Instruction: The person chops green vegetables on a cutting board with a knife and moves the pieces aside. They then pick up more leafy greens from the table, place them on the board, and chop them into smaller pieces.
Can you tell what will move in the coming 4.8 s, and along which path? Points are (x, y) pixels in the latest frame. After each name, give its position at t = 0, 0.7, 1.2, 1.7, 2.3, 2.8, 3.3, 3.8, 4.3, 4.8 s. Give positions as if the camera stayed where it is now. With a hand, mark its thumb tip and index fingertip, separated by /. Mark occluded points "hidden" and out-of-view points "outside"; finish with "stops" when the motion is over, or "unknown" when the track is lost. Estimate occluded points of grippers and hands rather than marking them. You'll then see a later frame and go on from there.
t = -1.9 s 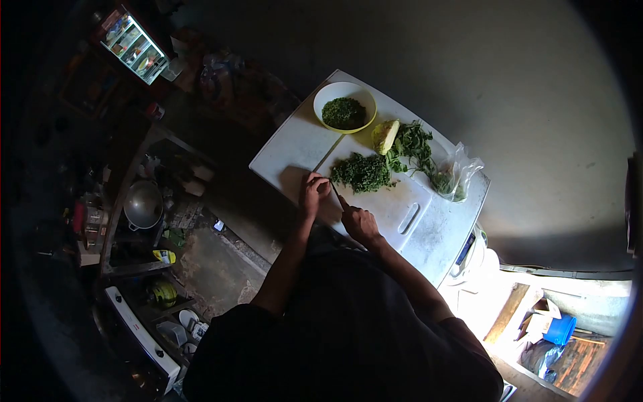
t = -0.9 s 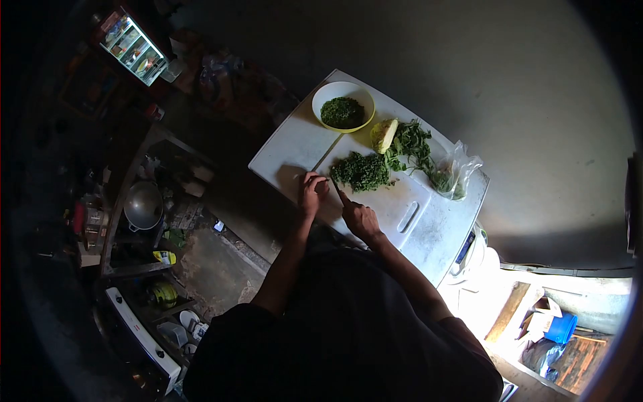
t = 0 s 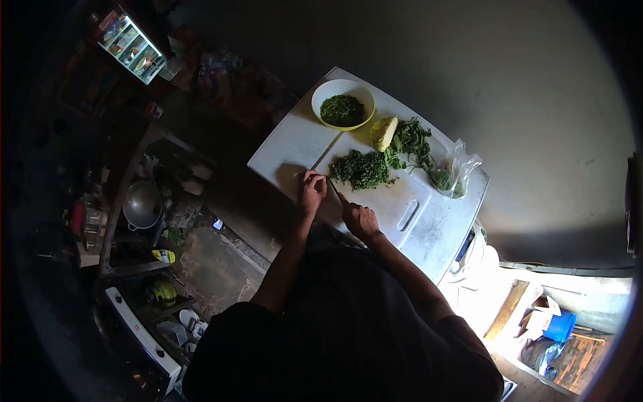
kitchen knife with dark handle: (342, 199) (340, 198) (339, 197) (336, 200) (348, 195) (379, 201) (383, 211) stops
small bunch of leafy green sprigs: hidden hidden hidden hidden hidden hidden (414, 164) (416, 160) (418, 153) (405, 143)
left hand: (325, 177)/(324, 175) (324, 177)/(322, 175) (323, 177)/(320, 175) (316, 177)/(315, 174) (332, 181)/(332, 172) (355, 180)/(352, 174) (392, 163)/(390, 160) (394, 154)/(392, 149) (405, 145)/(404, 145) (403, 139)/(404, 136)
right hand: (347, 211)/(342, 191) (344, 209)/(338, 191) (346, 206)/(339, 190) (341, 209)/(336, 192) (352, 204)/(351, 196) (384, 208)/(385, 199) (402, 181)/(402, 178) (420, 156)/(420, 154) (427, 148)/(427, 146) (425, 148)/(423, 146)

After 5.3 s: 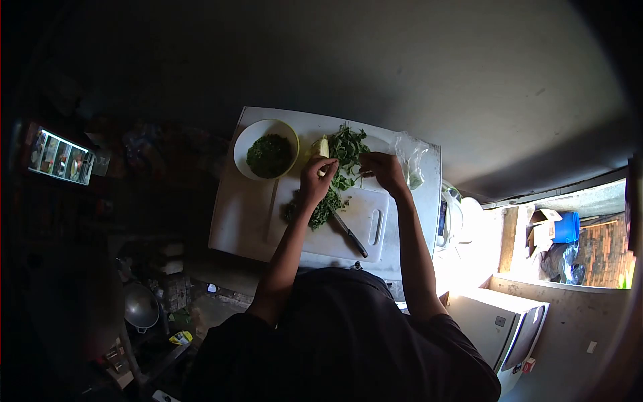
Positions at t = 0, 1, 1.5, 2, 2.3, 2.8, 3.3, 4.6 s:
small bunch of leafy green sprigs: (342, 166) (344, 168) (347, 173) (325, 174) (322, 177) (331, 175) (333, 171) (344, 212)
left hand: (336, 161)/(334, 158) (336, 155)/(341, 156) (341, 163)/(345, 163) (321, 156)/(326, 154) (318, 160)/(322, 162) (326, 162)/(328, 163) (329, 159)/(331, 160) (339, 205)/(340, 204)
right hand: (366, 159)/(361, 153) (357, 167)/(353, 157) (358, 170)/(352, 163) (358, 177)/(351, 172) (350, 179)/(345, 176) (362, 157)/(361, 152) (361, 156)/(361, 156) (350, 211)/(349, 204)

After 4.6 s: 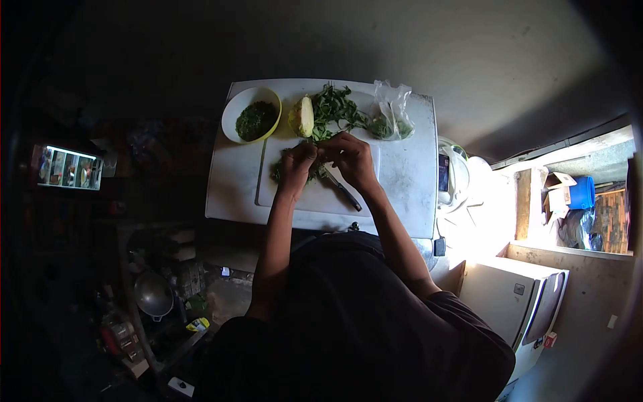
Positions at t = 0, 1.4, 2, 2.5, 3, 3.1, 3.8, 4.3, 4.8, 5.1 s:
kitchen knife with dark handle: (342, 189) (342, 189) (343, 190) (321, 193) (302, 188) (303, 187) (301, 195) stops
small bunch of leafy green sprigs: (318, 152) (314, 180) (300, 192) (278, 197) (273, 195) (275, 192) stops
left hand: (315, 148)/(317, 148) (313, 176)/(315, 176) (299, 186)/(300, 187) (276, 191)/(274, 190) (273, 187)/(271, 185) (274, 185)/(272, 184) stops
right hand: (323, 149)/(321, 143) (322, 171)/(319, 168) (337, 188)/(341, 182) (316, 194)/(320, 185) (304, 197)/(302, 187) (306, 193)/(304, 183) (309, 200)/(300, 191) (309, 200)/(312, 200) (309, 203)/(295, 186) (310, 206)/(298, 192)

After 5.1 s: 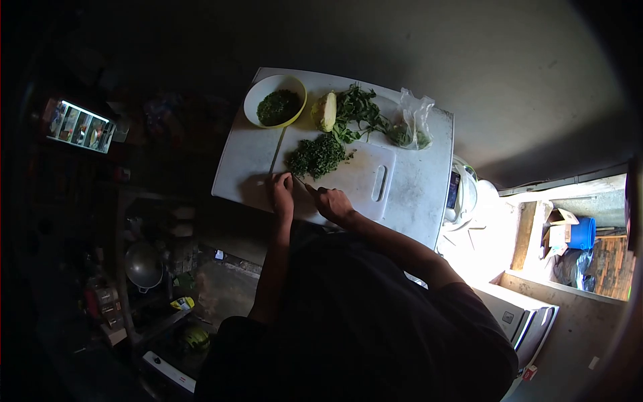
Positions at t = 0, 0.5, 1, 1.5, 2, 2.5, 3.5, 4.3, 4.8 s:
right hand: (319, 199)/(309, 184) (321, 201)/(323, 198) (318, 198)/(323, 196) (318, 199)/(310, 185) (320, 200)/(311, 184) (320, 199)/(318, 193) (320, 200)/(321, 197) (316, 198)/(307, 183) (317, 199)/(316, 196)

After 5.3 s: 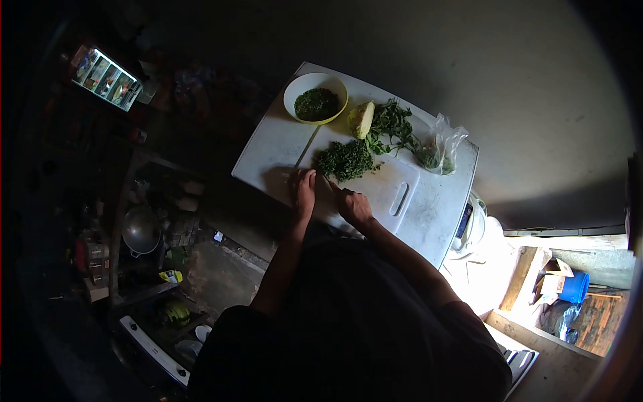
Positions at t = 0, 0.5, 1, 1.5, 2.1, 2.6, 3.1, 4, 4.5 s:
right hand: (342, 198)/(335, 181) (340, 202)/(331, 186) (340, 203)/(333, 185) (339, 204)/(342, 202) (339, 203)/(331, 186) stops

